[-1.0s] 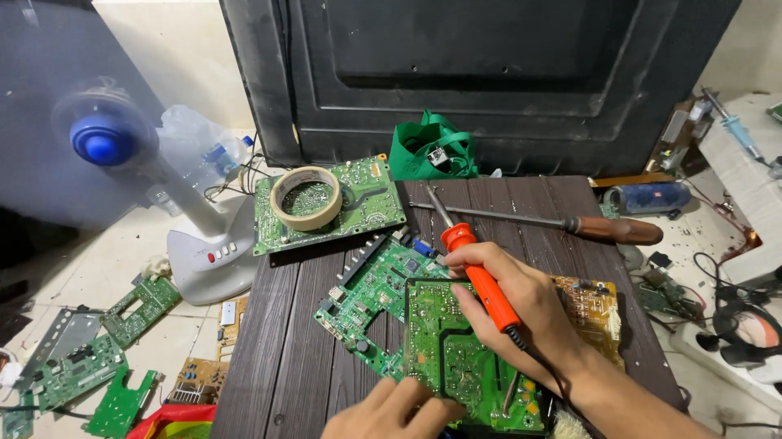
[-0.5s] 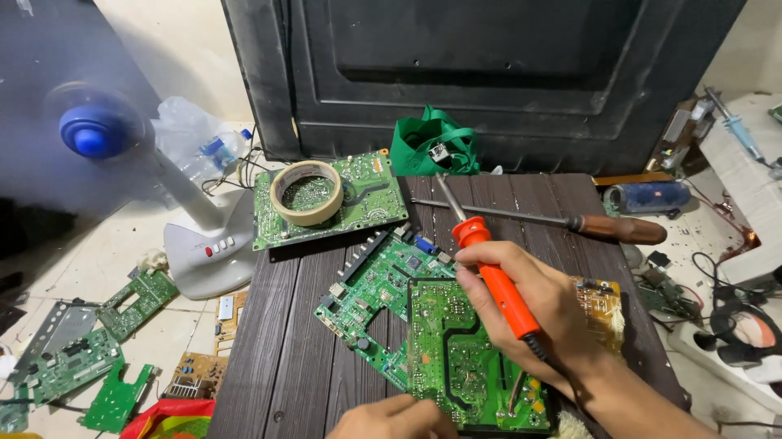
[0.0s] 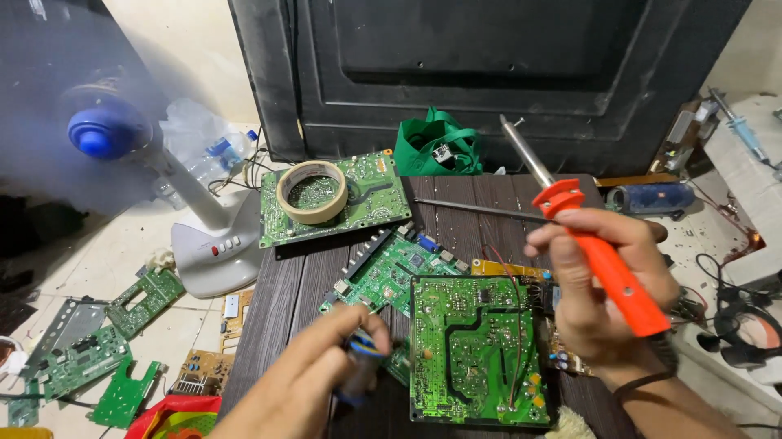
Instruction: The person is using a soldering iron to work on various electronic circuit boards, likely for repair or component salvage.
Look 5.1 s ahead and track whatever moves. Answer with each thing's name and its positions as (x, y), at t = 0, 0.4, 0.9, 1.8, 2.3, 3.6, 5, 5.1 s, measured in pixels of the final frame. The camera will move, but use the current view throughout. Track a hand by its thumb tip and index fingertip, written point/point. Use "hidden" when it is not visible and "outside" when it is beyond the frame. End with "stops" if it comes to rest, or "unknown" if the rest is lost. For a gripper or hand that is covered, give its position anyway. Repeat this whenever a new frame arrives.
orange soldering iron: (584, 237) (638, 301) (564, 314) (589, 296) (581, 298) (557, 305) stops
blue spool of solder wire: (359, 368) (350, 326) hidden hidden hidden (345, 387) stops
left hand: (349, 367)/(381, 356) (403, 355)/(368, 336) (386, 313)/(377, 320) (375, 359)/(367, 373) (425, 320)/(427, 304) (412, 296)/(417, 297) stops
right hand: (562, 239)/(570, 220) (679, 300)/(630, 316) (564, 314)/(544, 331) (598, 288)/(572, 301) (591, 287)/(565, 310) (554, 295)/(543, 325) (556, 302)/(542, 327) (558, 303)/(545, 329)

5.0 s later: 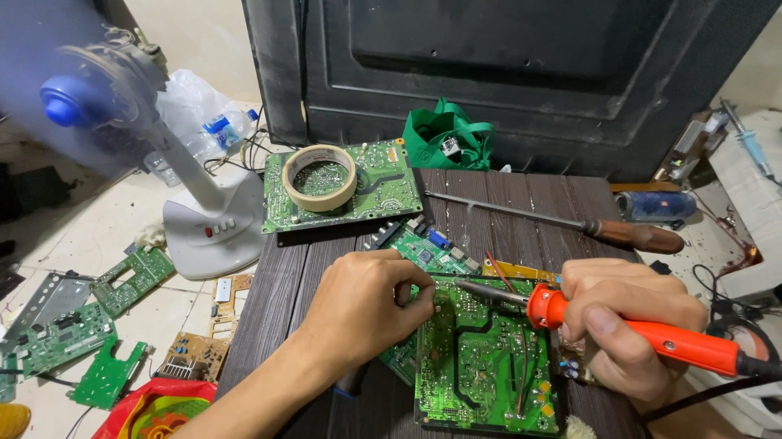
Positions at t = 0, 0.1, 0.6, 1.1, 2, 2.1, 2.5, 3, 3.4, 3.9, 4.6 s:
left hand: (423, 295)/(426, 294) (423, 294)/(426, 295) (424, 294)/(429, 296) (427, 294)/(431, 297) (423, 300)/(427, 297) (425, 299)/(421, 304) (427, 299)/(421, 306) (425, 298)/(418, 305) (423, 298)/(420, 303) (426, 299)/(420, 307) (426, 297)/(413, 307)
right hand: (594, 314)/(570, 338) (596, 315)/(573, 340) (591, 314)/(570, 338) (590, 317)/(569, 341) (589, 322)/(568, 343) (593, 321)/(570, 344) (596, 319)/(579, 345) (585, 323)/(567, 348) stops

